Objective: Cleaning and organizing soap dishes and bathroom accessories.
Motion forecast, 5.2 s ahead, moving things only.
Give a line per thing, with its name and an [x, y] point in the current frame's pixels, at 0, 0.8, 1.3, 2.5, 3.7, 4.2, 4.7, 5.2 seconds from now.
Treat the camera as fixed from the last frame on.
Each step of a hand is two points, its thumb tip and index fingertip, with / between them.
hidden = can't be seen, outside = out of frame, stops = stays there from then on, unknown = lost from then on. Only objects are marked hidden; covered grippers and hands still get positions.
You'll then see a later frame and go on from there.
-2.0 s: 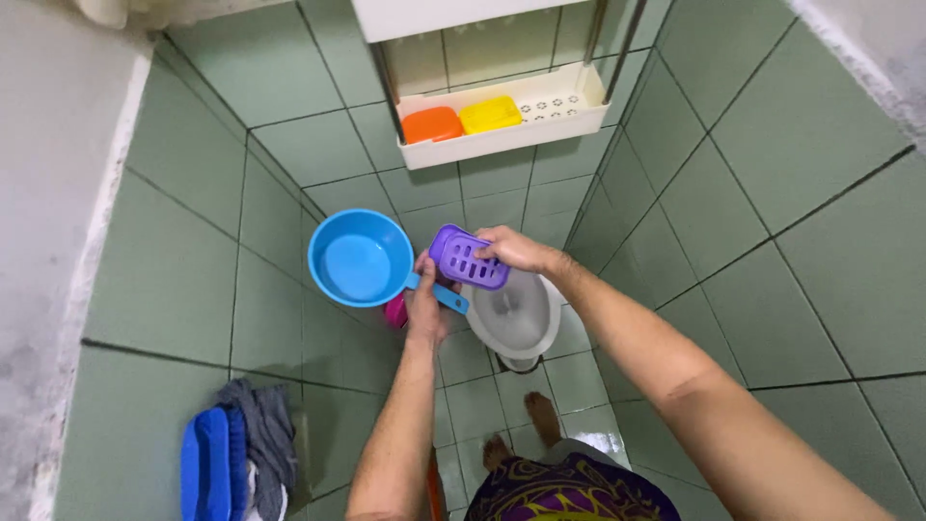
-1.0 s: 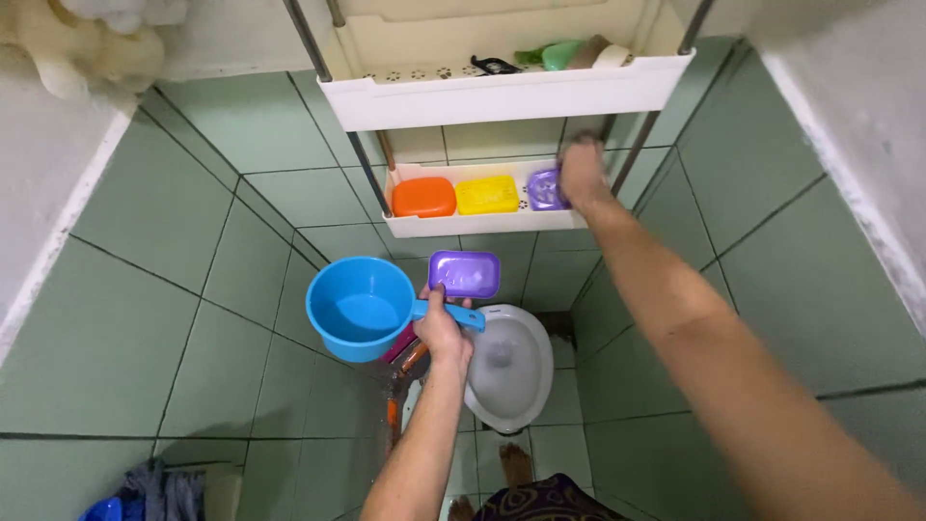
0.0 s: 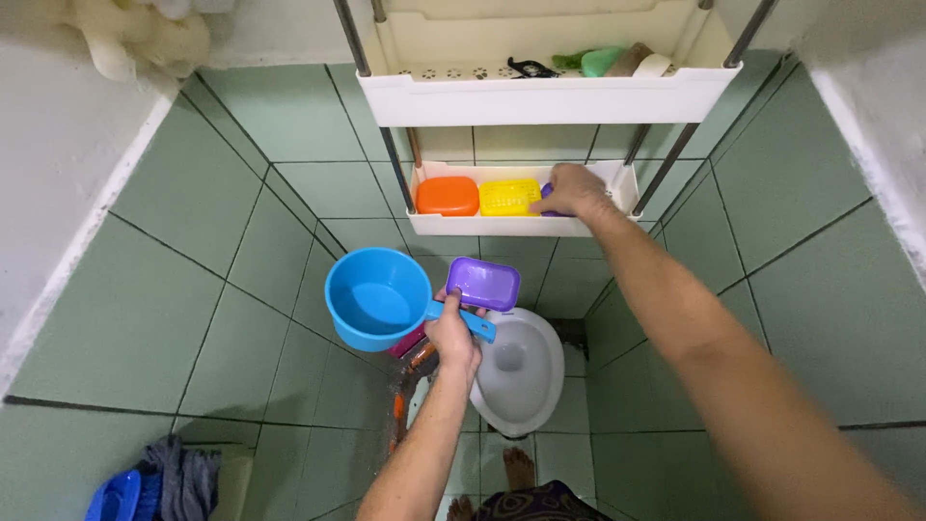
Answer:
blue plastic water dipper: [379, 297] [358, 310] [356, 311] [352, 304] [403, 274] [375, 354] outside outside
purple slotted soap dish: [550, 197] [580, 190] [589, 186] [568, 194] stops
purple soap dish lid: [483, 284] [461, 296] [459, 298] [458, 267] [502, 166] stops
left hand: [453, 290]/[452, 286] [433, 302]/[433, 297] [432, 304]/[432, 298] [431, 274]/[434, 276] [476, 292]/[477, 301] [426, 386]/[434, 409] outside outside
right hand: [532, 213]/[555, 192] [509, 213]/[502, 185] [522, 209]/[510, 176] [467, 243]/[467, 229] [472, 255]/[485, 264] [437, 366]/[429, 376] outside outside

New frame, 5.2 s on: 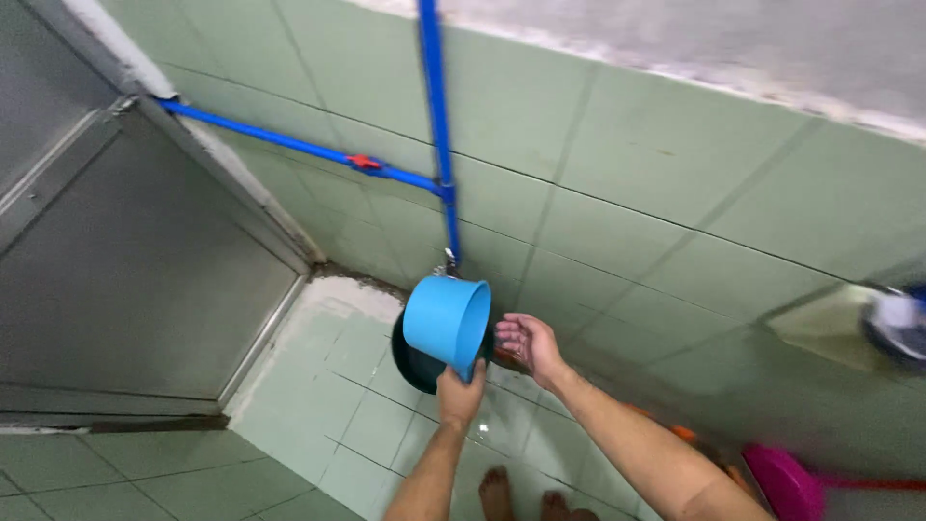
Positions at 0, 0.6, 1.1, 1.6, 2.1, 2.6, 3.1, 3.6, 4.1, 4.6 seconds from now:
blue plastic water dipper: [447, 321] [407, 336] [427, 339] [469, 335] [633, 396] outside outside outside outside hidden
left hand: [483, 360]/[472, 366] [420, 367]/[399, 368] [423, 357]/[414, 348] [448, 348]/[434, 355] [602, 400]/[584, 397] [914, 504]/[875, 479] outside outside outside unknown
right hand: [523, 317]/[506, 316] [473, 290]/[457, 295] [466, 296]/[453, 303] [519, 303]/[508, 303] [668, 394]/[676, 392] outside outside unknown

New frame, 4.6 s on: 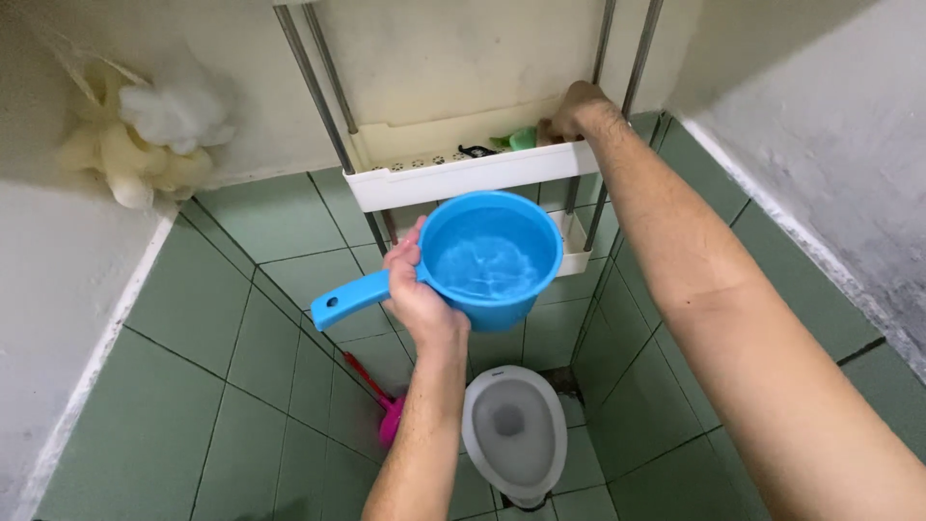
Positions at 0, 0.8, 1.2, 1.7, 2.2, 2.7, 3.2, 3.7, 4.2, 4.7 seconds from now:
blue plastic water dipper: [489, 258] [442, 321] [412, 369] [347, 408] [349, 406] [445, 402] [481, 367] [474, 331] [512, 293] [521, 250]
small white soap piece: hidden hidden hidden hidden [434, 384] [502, 318] [558, 264] [535, 245] [540, 240] [540, 240]
left hand: [409, 255]/[415, 235] [373, 312]/[380, 305] [347, 365]/[353, 358] [285, 411]/[291, 409] [274, 422]/[279, 406] [376, 392]/[383, 377] [414, 352]/[421, 344] [413, 321]/[420, 311] [435, 272]/[453, 257] [440, 230]/[457, 216]
right hand: [546, 131]/[572, 127] [492, 297]/[473, 302] [457, 338]/[444, 344] [411, 357]/[415, 382] [416, 369]/[406, 367] [539, 419]/[536, 423] [559, 276]/[543, 259] [542, 251]/[529, 232] [557, 208]/[554, 205] [554, 136]/[573, 126]

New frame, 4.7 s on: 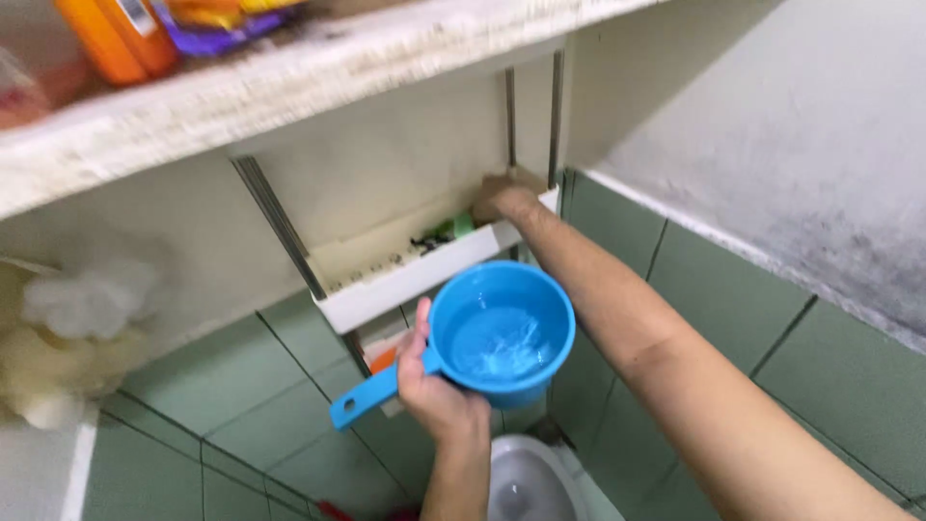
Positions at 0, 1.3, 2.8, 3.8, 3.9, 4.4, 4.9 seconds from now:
blue plastic water dipper: [501, 331] [634, 391] [514, 458] outside outside outside outside
brown soap bar: [485, 211] [675, 427] [566, 432] outside outside outside outside
left hand: [414, 335]/[426, 316] [564, 343]/[574, 353] [405, 489]/[429, 487] unknown
right hand: [478, 211]/[490, 198] [669, 408]/[658, 381] [561, 434]/[541, 408] outside outside outside outside

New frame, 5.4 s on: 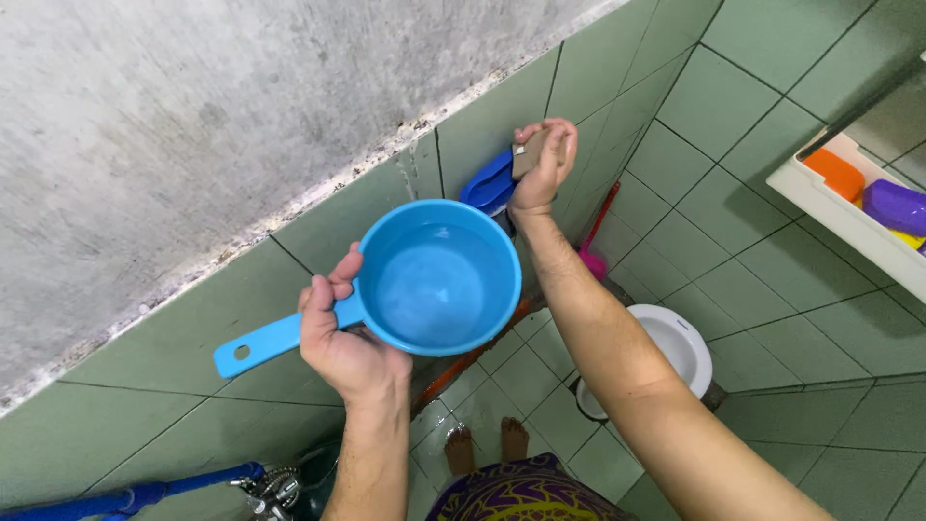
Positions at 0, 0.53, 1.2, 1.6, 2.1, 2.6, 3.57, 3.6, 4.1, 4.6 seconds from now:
blue plastic water dipper: [437, 278] [433, 291] [503, 298] [667, 274] outside outside outside outside outside outside
brown soap bar: [531, 153] [535, 145] [565, 155] [726, 227] [808, 391] [802, 386] [806, 373] [808, 376] [818, 367] [823, 350]
left hand: [311, 286]/[336, 296] [302, 300]/[332, 310] [380, 285]/[401, 301] [515, 229]/[547, 238] [795, 165]/[839, 174] [864, 161]/[863, 172] [897, 200]/[919, 228] [900, 200]/[923, 230] [904, 201]/[894, 218] [898, 199]/[876, 222]
right hand: [563, 125]/[545, 121] [577, 115]/[543, 114] [612, 125]/[578, 130] [780, 209]/[747, 208] [858, 396]/[823, 381] [851, 388]/[819, 374] [849, 371]/[826, 360] [853, 374]/[828, 362] [860, 366]/[836, 354] [869, 351]/[841, 337]

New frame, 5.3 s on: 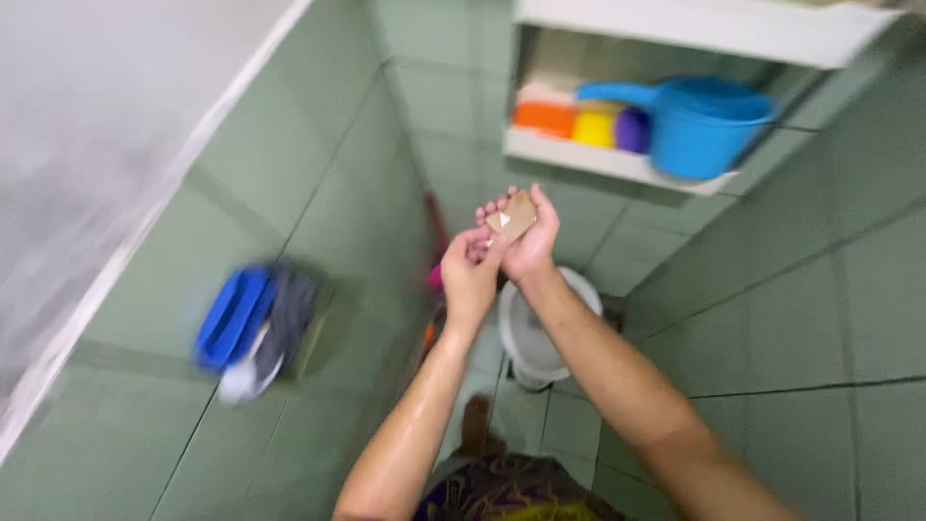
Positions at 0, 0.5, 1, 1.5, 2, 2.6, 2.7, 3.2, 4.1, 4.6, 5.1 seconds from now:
blue plastic water dipper: [705, 126] [705, 126] [705, 126] [705, 126] [705, 126] [705, 126] [705, 126] [714, 131] [660, 171] [618, 177] [511, 204]
brown soap bar: [512, 217] [402, 282] [357, 339] [305, 335] [326, 318] [553, 272] [591, 277] [646, 262] [564, 291] [543, 298] hidden
left hand: [494, 238]/[487, 232] [387, 307]/[375, 287] [345, 334]/[340, 329] [242, 361]/[241, 366] [235, 373]/[232, 367] [555, 180]/[565, 205] [607, 164]/[604, 197] [691, 127]/[699, 170] [622, 212]/[637, 218] [589, 223]/[605, 222] [515, 245]/[528, 243]
right hand: [537, 185]/[515, 194] [400, 244]/[384, 261] [343, 308]/[337, 317] [286, 302]/[282, 315] [314, 283]/[311, 298] [569, 245]/[543, 240] [611, 250]/[589, 252] [669, 236]/[648, 244] [570, 260]/[556, 259] [560, 249]/[530, 245] [518, 309]/[513, 309]

